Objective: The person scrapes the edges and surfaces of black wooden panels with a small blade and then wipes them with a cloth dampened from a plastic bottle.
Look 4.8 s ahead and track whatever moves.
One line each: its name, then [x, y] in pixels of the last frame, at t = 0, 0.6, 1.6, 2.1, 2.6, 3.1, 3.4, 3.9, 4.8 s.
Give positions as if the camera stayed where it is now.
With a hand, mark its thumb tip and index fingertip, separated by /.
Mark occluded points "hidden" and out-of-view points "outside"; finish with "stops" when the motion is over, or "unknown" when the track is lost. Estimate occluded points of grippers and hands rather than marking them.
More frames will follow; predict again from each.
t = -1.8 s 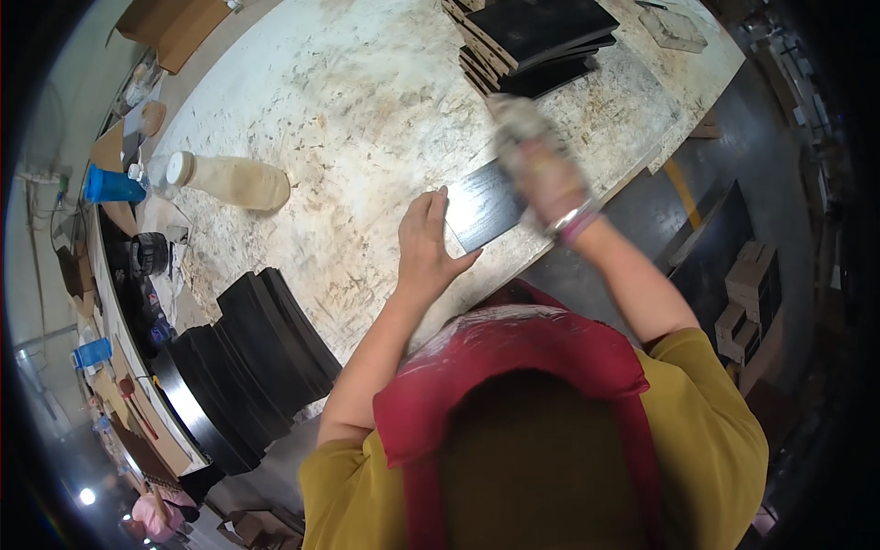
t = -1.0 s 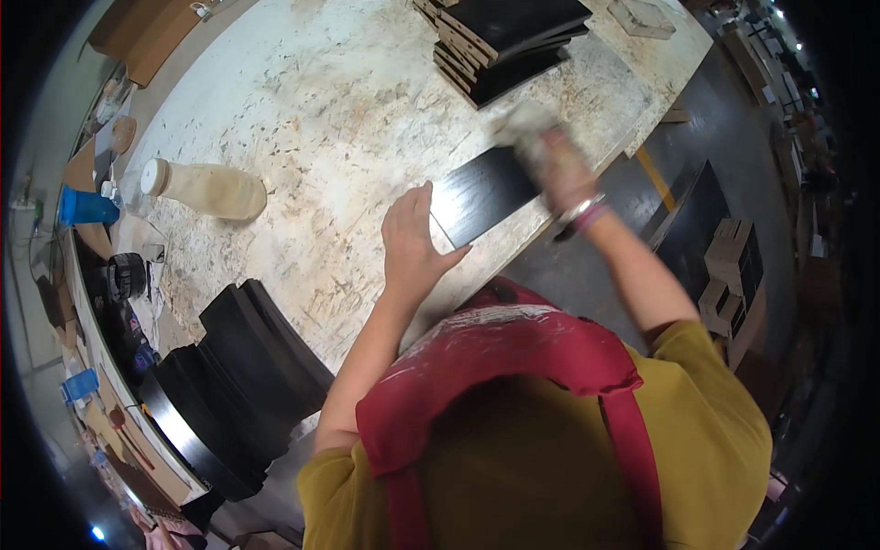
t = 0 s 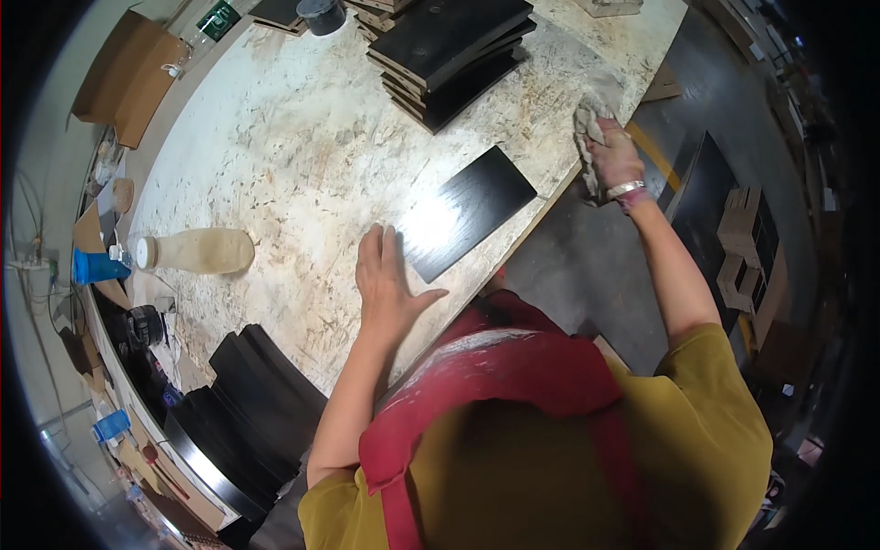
grey wiping cloth: [593, 131] [426, 204] [496, 152] [506, 150] [410, 163] [425, 174] stops
black wooden panel: [466, 213] [475, 190] [361, 256] [362, 268] [315, 282] [340, 249] [352, 264] [347, 245] [340, 264]
plastic bottle with white cap: [201, 252] [201, 252] [201, 252] [201, 252] [201, 252] [201, 252] [195, 253] [204, 153] [200, 154]
left hand: [438, 288]/[390, 231] [394, 262]/[437, 262] [366, 319]/[349, 291] [384, 315]/[345, 282] [360, 323]/[306, 310] [224, 287]/[166, 290] [171, 237]/[145, 224] [190, 121]/[166, 115] [156, 316]/[150, 330]
right hand: [579, 143]/[582, 124] [460, 247]/[451, 225] [501, 191]/[499, 164] [503, 187]/[504, 161] [379, 242]/[352, 191] [357, 239]/[350, 235] [374, 226]/[360, 253] [371, 202]/[358, 231] [353, 232]/[357, 254]

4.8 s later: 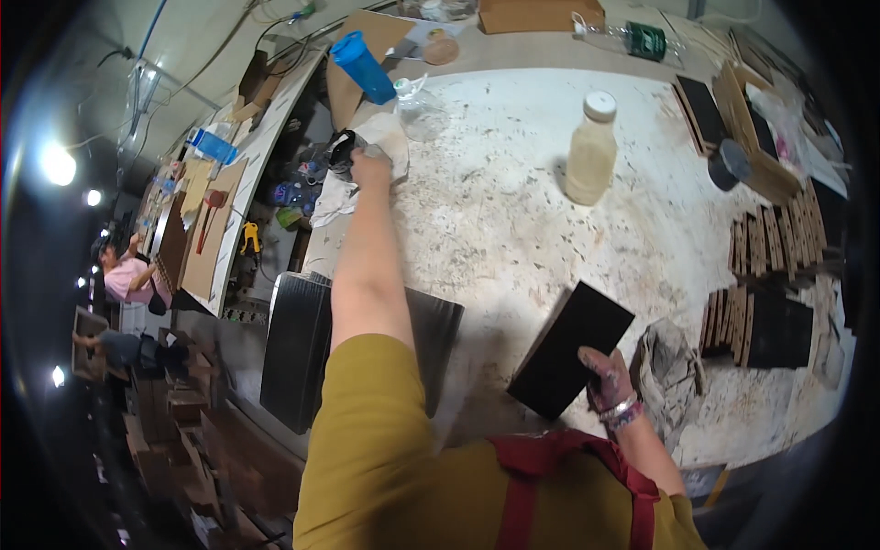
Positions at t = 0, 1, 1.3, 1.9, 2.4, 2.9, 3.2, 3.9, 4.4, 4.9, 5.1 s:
grey wiping cloth: [668, 374] [668, 374] [668, 374] [668, 374] [654, 373] [605, 363] [648, 400] [678, 385] [706, 429] [676, 431] [728, 400]
black wooden panel: [571, 351] [624, 361] [618, 349] [607, 326] [565, 387] [540, 433] [455, 389] [457, 400] stops
black wooden panel: [780, 330] [780, 330] [780, 330] [780, 330] [780, 330] [780, 330] [780, 330] [780, 330] [791, 343] [676, 416] [656, 422]
small grey sanding block: hidden [601, 236] [565, 200] [418, 177] stops
left hand: [378, 153]/[358, 152] [587, 248]/[601, 223] [552, 208]/[563, 184] [492, 167]/[490, 161] [536, 372]/[545, 342] [529, 408]/[538, 385] [426, 379]/[423, 350] [495, 377]/[503, 340] [748, 360]/[787, 293] [590, 433]/[628, 393] [592, 432]/[629, 390]
right hand: [603, 348]/[577, 350] [648, 369]/[607, 334] [637, 354]/[600, 330] [640, 318]/[612, 308] [646, 388]/[673, 355] [610, 371]/[614, 352] [535, 385]/[536, 359] [624, 375]/[651, 344] [682, 427]/[707, 409] [646, 436]/[660, 414] [697, 417]/[706, 403]

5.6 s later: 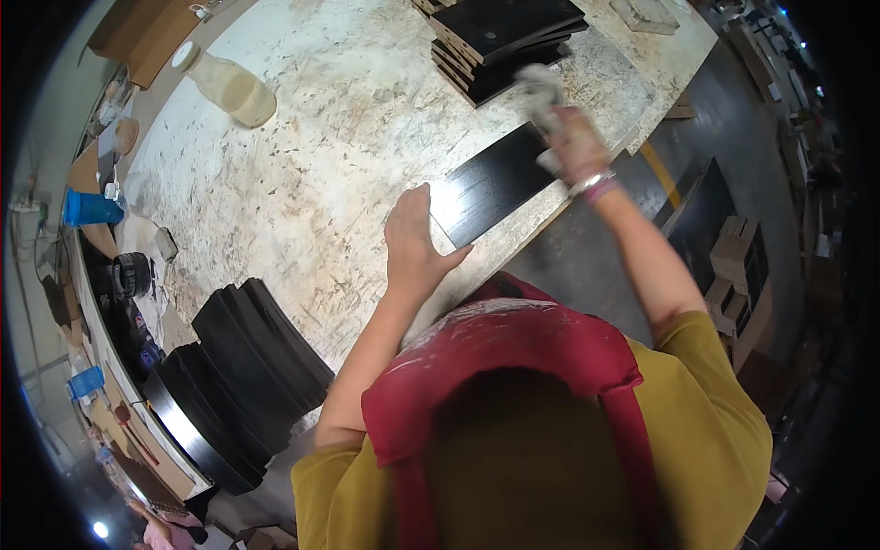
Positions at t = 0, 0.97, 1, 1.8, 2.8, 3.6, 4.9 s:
grey wiping cloth: [545, 107] [452, 188] [440, 224] [540, 137] [527, 162] [613, 149] [445, 169]
black wooden panel: [495, 186] [471, 201] [478, 195] [435, 207] [252, 355] stops
black wooden panel: [509, 22] [509, 22] [509, 22] [509, 22] [509, 22] [474, 177] [484, 190]
left hand: [463, 247]/[425, 187] [404, 226]/[464, 255] [402, 229]/[463, 254] [375, 251]/[432, 261] [369, 202]/[346, 163] [468, 230]/[408, 161] [453, 256]/[410, 193]
right hand: [550, 135]/[553, 117] [500, 169]/[496, 153] [486, 186]/[484, 172] [548, 143]/[552, 119] [538, 167]/[528, 152] [641, 139]/[621, 123] [483, 193]/[479, 179]

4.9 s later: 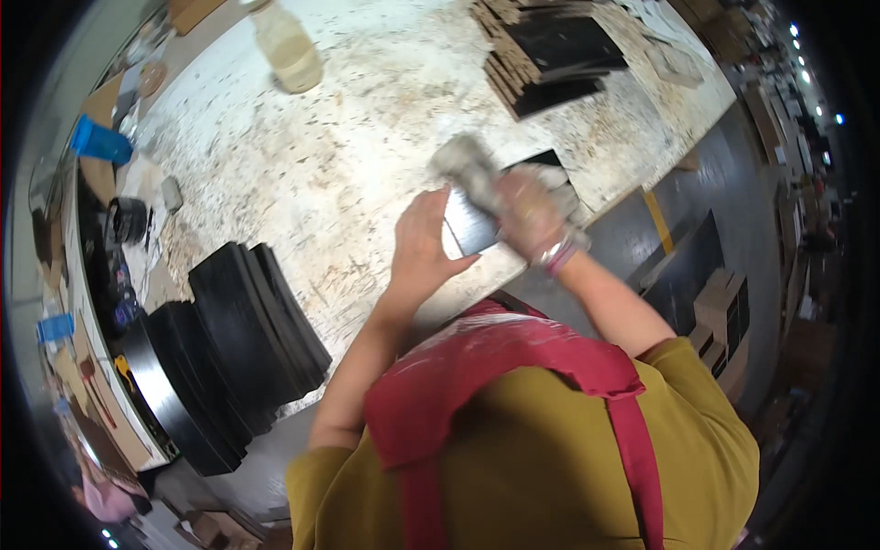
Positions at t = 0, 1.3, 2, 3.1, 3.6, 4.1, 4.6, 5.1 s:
grey wiping cloth: [481, 172] [478, 204] [547, 131] [443, 117] [429, 121] [500, 142] [498, 149] [497, 149]
black wooden panel: [506, 201] [491, 228] [477, 226] [443, 217] [433, 223] [438, 230] [424, 236] [425, 234]
left hand: [468, 259]/[440, 190] [438, 231]/[491, 245] [411, 240]/[462, 253] [466, 250]/[447, 203] [460, 247]/[437, 202] [432, 198]/[416, 175] [424, 170]/[434, 162] [430, 163]/[436, 162]
right hand: [506, 203]/[505, 189] [503, 223]/[503, 199] [554, 149]/[559, 131] [455, 136]/[450, 115] [442, 153]/[439, 132] [517, 146]/[519, 128] [482, 185]/[495, 154] [482, 183]/[495, 155]

